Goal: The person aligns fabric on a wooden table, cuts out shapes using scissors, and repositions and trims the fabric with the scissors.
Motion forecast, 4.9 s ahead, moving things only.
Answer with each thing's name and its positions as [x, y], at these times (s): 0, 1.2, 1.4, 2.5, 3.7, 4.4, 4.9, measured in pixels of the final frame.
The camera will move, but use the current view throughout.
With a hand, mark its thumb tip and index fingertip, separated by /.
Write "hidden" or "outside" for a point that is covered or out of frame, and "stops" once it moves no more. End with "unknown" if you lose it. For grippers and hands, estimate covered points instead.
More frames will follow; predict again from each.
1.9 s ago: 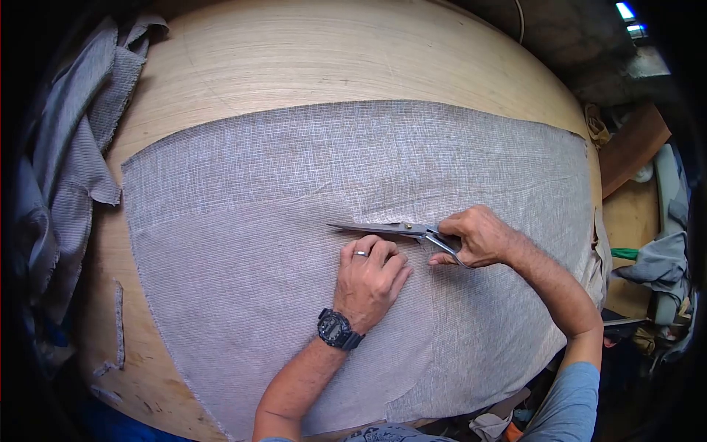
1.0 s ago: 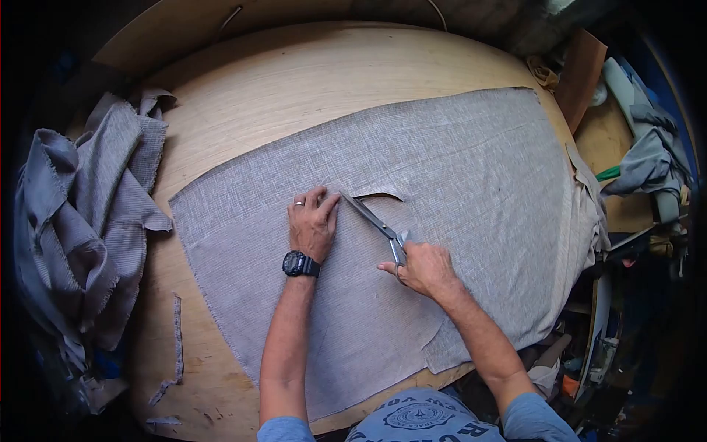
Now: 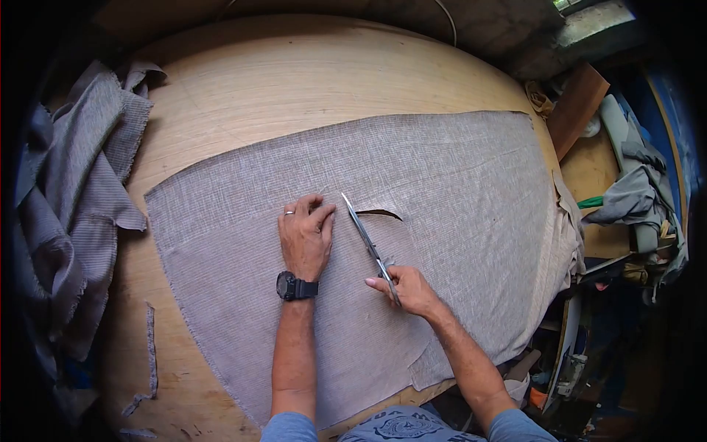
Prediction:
large metal scissors: [370, 245] [387, 190] [382, 185] [355, 188] [326, 193] [302, 197] [288, 202]
left hand: [331, 217]/[331, 207] [331, 216]/[330, 207] [331, 216]/[330, 206] [330, 216]/[327, 210] [328, 216]/[324, 212] [325, 219]/[322, 214] [322, 218]/[318, 220]
right hand: [369, 283]/[390, 292] [414, 210]/[429, 200] [414, 204]/[427, 186] [389, 204]/[402, 177] [358, 211]/[374, 185] [335, 214]/[352, 184] [319, 220]/[336, 190]

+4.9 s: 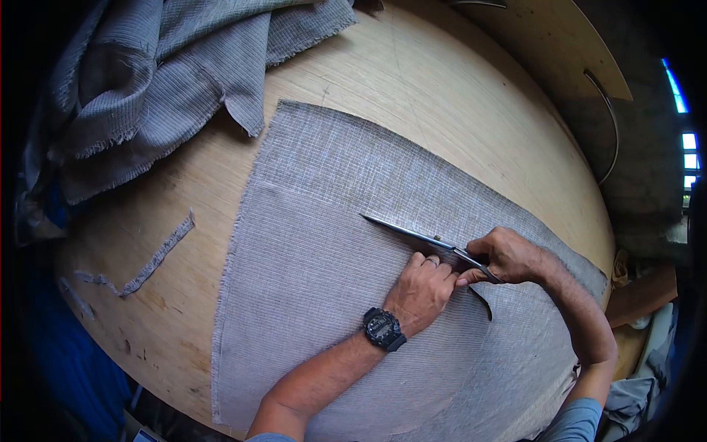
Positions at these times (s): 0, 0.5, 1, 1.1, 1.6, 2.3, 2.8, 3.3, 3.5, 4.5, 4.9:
large metal scissors: [435, 243] [414, 237] [390, 225] [391, 224] [376, 218] [337, 205] [320, 198] [441, 330] outside outside outside
left hand: [452, 281]/[446, 280] [447, 278]/[446, 275] [447, 278]/[448, 273] [443, 281]/[446, 275] [448, 282]/[448, 275] [447, 283]/[447, 279] [447, 283]/[447, 280] [456, 286]/[455, 276] [436, 312]/[443, 295] outside outside
right hand: [460, 288]/[484, 267] [440, 283]/[471, 262] [417, 273]/[452, 257] [415, 270]/[447, 253] [398, 266]/[434, 250] [362, 254]/[407, 238] [343, 246]/[392, 231] [450, 404]/[451, 385] outside outside outside

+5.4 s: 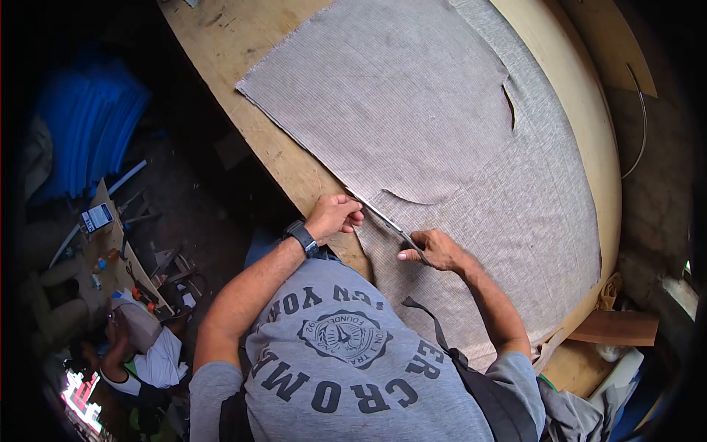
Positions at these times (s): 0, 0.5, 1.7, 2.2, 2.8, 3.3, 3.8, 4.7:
large metal scissors: [395, 228] [380, 221] [337, 181] [332, 175] [319, 165] [313, 160] [301, 147] [300, 151]
thin fabric trimming: hidden [352, 212] [302, 150] [299, 147] [296, 145] [287, 144] [279, 136] [281, 123]
left hand: [359, 204]/[359, 210] [346, 217]/[346, 219] [296, 143]/[300, 149] [295, 143]/[299, 150] [293, 144]/[297, 150] [288, 148]/[291, 155] [285, 152]/[288, 159] [276, 118]/[280, 123]
right hand: [399, 258]/[422, 257] [391, 257]/[410, 260] [339, 205]/[364, 215] [335, 204]/[362, 211] [317, 190]/[343, 198] [312, 184]/[340, 194] [302, 172]/[328, 181] [305, 175]/[332, 187]

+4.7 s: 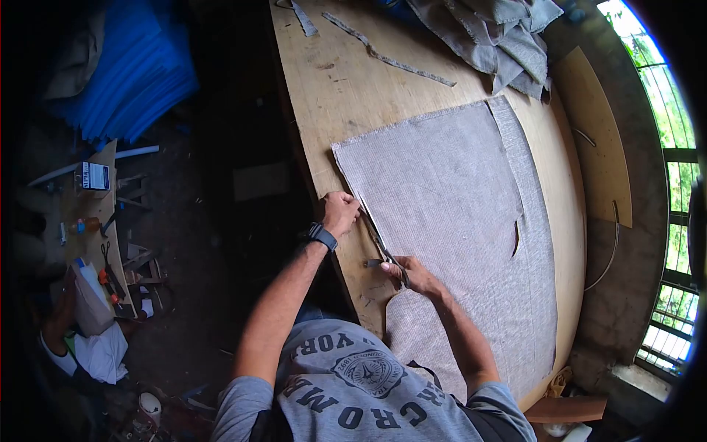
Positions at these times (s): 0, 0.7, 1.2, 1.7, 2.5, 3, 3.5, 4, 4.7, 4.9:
large metal scissors: [378, 241] [374, 231] [370, 220] [366, 214] [353, 204] [347, 194] [326, 216] [295, 199] [306, 193] [308, 177]
thin fabric trimming: [358, 206] [351, 201] [349, 197] [350, 198] hidden hidden [221, 251] hidden hidden hidden
left hand: [356, 199]/[356, 204] [353, 201]/[352, 206] [351, 201]/[350, 205] [352, 201]/[349, 206] [354, 196]/[354, 201] [355, 197]/[353, 203] [231, 249]/[225, 245] [218, 157]/[220, 159] [325, 127]/[326, 132] [339, 142]/[330, 148]
right hand: [382, 264]/[391, 277] [373, 251]/[382, 263] [366, 237]/[375, 251] [360, 224]/[371, 240] [354, 210]/[369, 228] [351, 206]/[365, 221] [333, 241]/[351, 239] [283, 218]/[304, 235] [281, 209]/[274, 229] [281, 184]/[269, 205]

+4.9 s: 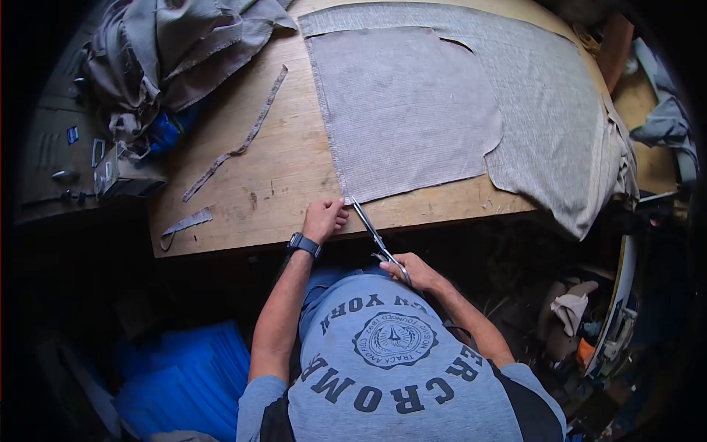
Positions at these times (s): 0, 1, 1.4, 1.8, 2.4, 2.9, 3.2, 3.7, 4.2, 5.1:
large metal scissors: [376, 238] [355, 216] [353, 207] [350, 193] [345, 175] [342, 155] [338, 143] [333, 123] [328, 103] [325, 91]
long frayed grey fabric strip: [342, 200] [334, 178] [334, 171] [329, 169] [323, 158] [320, 149] [319, 146] [319, 138] stops
left hand: [341, 200]/[345, 209] [343, 196]/[342, 204] [341, 196]/[340, 204] [335, 197]/[335, 204] [325, 199]/[324, 204] [324, 198]/[322, 203] [323, 200]/[322, 205] stops
right hand: [380, 265]/[394, 277] [348, 243]/[362, 260] [344, 226]/[358, 243] [342, 216]/[358, 235] [337, 197]/[353, 214] [333, 178]/[348, 197] [328, 164]/[345, 185] [323, 144]/[340, 165] [320, 119]/[334, 141] [317, 101]/[330, 122]

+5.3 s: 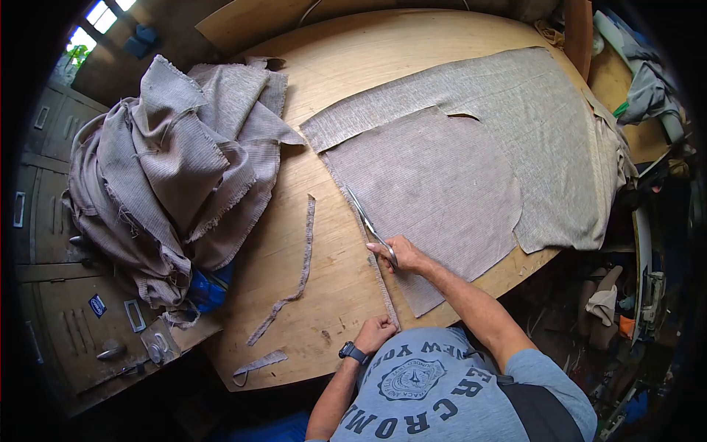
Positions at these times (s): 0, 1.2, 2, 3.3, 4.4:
large metal scissors: [369, 225] [350, 191] [349, 187] [550, 226] [556, 217]
long frayed grey fabric strip: [380, 278] [372, 265] [378, 262] [382, 344] hidden
left hand: [394, 327]/[392, 331] [396, 328]/[393, 330] [395, 329]/[393, 331] [485, 272]/[483, 264] unknown
right hand: [367, 245]/[386, 261] [346, 212]/[367, 229] [339, 202]/[360, 216] [543, 240]/[547, 246] unknown

